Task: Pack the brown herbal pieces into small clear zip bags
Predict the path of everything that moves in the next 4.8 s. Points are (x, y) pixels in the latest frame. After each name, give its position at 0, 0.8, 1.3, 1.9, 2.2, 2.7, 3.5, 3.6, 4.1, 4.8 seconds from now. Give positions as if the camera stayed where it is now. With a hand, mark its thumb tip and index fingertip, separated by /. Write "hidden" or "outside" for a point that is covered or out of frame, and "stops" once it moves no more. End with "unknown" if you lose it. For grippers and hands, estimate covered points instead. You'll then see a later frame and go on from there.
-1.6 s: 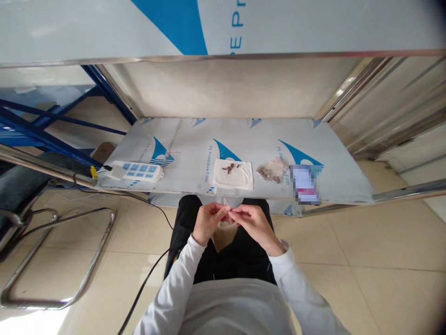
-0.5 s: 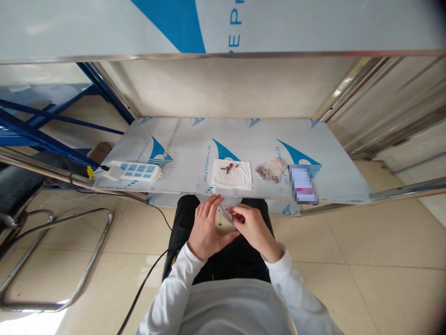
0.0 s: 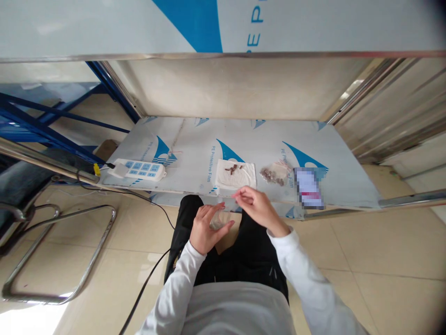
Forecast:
small clear zip bag: (222, 220) (219, 211) (221, 210) (217, 214) (219, 210) (223, 207) (214, 207) (216, 206) (219, 204) (211, 206)
brown herbal piece: hidden hidden hidden (239, 167) (239, 167) (229, 191) hidden hidden hidden hidden
brown herbal piece: hidden hidden hidden hidden hidden hidden (230, 170) (230, 181) hidden hidden
left hand: (232, 223)/(225, 205) (230, 215)/(221, 196) (231, 215)/(223, 196) (227, 217)/(219, 199) (230, 212)/(222, 194) (231, 210)/(224, 193) (224, 210)/(216, 193) (227, 209)/(218, 192) (229, 209)/(221, 193) (221, 209)/(213, 193)
right hand: (238, 196)/(234, 194) (227, 196)/(226, 194) (239, 185)/(233, 182) (241, 169)/(238, 171) (240, 170)/(237, 170) (230, 189)/(227, 188) (230, 173)/(230, 172) (230, 182)/(228, 180) (232, 187)/(228, 185) (238, 167)/(237, 167)

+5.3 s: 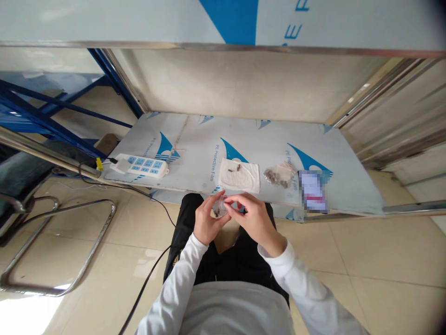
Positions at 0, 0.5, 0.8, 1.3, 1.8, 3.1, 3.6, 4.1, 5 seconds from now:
small clear zip bag: (220, 208) (218, 208) (211, 206) (208, 204) (223, 214) (237, 202) (245, 194) (237, 225) (234, 230)
brown herbal piece: (238, 168) (238, 168) (239, 169) (245, 179) (231, 218) hidden hidden hidden hidden
left hand: (232, 211)/(226, 194) (229, 211)/(221, 194) (222, 210)/(214, 193) (217, 208)/(208, 192) (233, 222)/(227, 201) (230, 209)/(230, 204) (242, 188)/(239, 188) (235, 222)/(236, 219) (234, 228)/(232, 225)
right hand: (227, 207)/(224, 205) (241, 173)/(239, 173) (237, 170)/(237, 170) (245, 181)/(245, 181) (234, 221)/(232, 220) (254, 197)/(250, 193) (251, 191)/(249, 179) (242, 222)/(239, 218) (243, 227)/(240, 227)

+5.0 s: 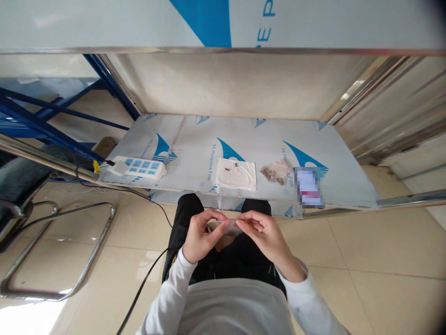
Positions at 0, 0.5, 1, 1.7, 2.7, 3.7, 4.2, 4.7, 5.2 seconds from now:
small clear zip bag: (230, 226) (226, 210) (226, 223) (226, 224) (238, 221) (269, 190) (278, 171) hidden hidden
small clear zip bag: hidden hidden hidden hidden hidden hidden hidden (175, 157) (191, 164)
left hand: (230, 224)/(228, 222) (226, 209)/(225, 209) (224, 216)/(227, 214) (221, 220)/(219, 222) (231, 219)/(232, 221) (219, 208)/(220, 214) (213, 208)/(214, 208) (184, 163)/(182, 157) (194, 168)/(194, 165)
right hand: (238, 223)/(236, 223) (229, 209)/(227, 204) (231, 216)/(230, 218) (233, 222)/(229, 223) (247, 219)/(242, 207) (282, 183)/(276, 183) (284, 163)/(288, 159) (265, 200)/(266, 189) (251, 219)/(247, 213)

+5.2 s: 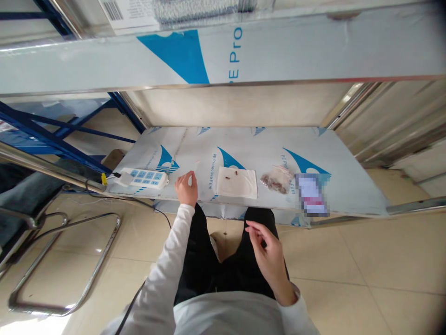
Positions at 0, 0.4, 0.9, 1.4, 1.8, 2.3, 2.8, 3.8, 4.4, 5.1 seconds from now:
small clear zip bag: (191, 173) (224, 208) (223, 226) (225, 236) (225, 234) (224, 242) (210, 236) (219, 229) (210, 241) (229, 230)
brown herbal piece: (228, 177) (228, 177) (228, 177) (228, 177) (228, 177) (228, 177) (227, 177) (219, 228) hidden hidden
left hand: (194, 177)/(195, 174) (227, 228)/(228, 218) (228, 231)/(227, 236) (228, 239)/(225, 250) (233, 244)/(231, 253) (232, 245)/(229, 223) (220, 238)/(211, 223) (232, 236)/(222, 215) (223, 244)/(211, 227) (241, 234)/(235, 217)
right hand: (250, 228)/(246, 222) (234, 210)/(231, 206) (226, 245)/(226, 234) (232, 236)/(233, 239) (236, 238)/(229, 234) (234, 242)/(224, 242) (230, 181)/(228, 179) (220, 235)/(215, 233) (236, 173)/(236, 174) (232, 231)/(231, 233)

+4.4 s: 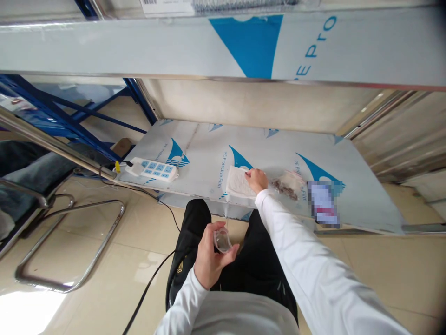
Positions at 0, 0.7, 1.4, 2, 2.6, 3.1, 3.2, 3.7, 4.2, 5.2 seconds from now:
small clear zip bag: (222, 240) (241, 231) (245, 231) (243, 238) (244, 232) (244, 239) (244, 241) (247, 248) (249, 251) (252, 241)
left hand: (235, 244)/(223, 226) (253, 236)/(248, 219) (236, 228)/(240, 230) (241, 227)/(240, 229) (243, 228)/(242, 228) (244, 233)/(242, 232) (244, 234)/(242, 233) (245, 233)/(245, 235) (246, 237)/(246, 238) (242, 232)/(241, 232)
right hand: (247, 174)/(246, 175) (246, 233)/(244, 234) (251, 233)/(249, 221) (246, 229)/(242, 231) (249, 228)/(247, 230) (249, 235)/(246, 236) (249, 236)/(247, 239) (250, 240)/(244, 237) (255, 235)/(255, 247) (263, 237)/(254, 239)

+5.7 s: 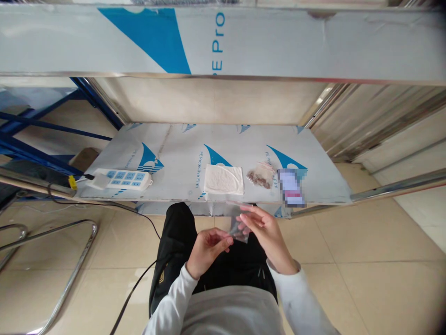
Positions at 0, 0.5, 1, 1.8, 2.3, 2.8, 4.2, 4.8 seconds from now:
small clear zip bag: (239, 227) (266, 171) hidden hidden hidden hidden hidden hidden
small clear zip bag: hidden hidden hidden hidden hidden hidden (198, 180) (209, 232)
bunch of filled zip bags: (261, 175) (261, 175) (261, 175) (268, 174) (255, 169) (173, 168) stops
left hand: (234, 240)/(231, 241) (223, 231)/(223, 237) (252, 183)/(247, 178) (266, 179)/(263, 170) (256, 168)/(252, 162) (177, 161)/(166, 160) (194, 188)/(194, 186) (211, 230)/(212, 229)
right hand: (244, 213)/(242, 205) (266, 168)/(274, 160) (258, 227)/(258, 220) (272, 240)/(271, 232) (267, 242)/(265, 234) (255, 232)/(253, 224) (219, 199)/(220, 192) (215, 238)/(207, 221)

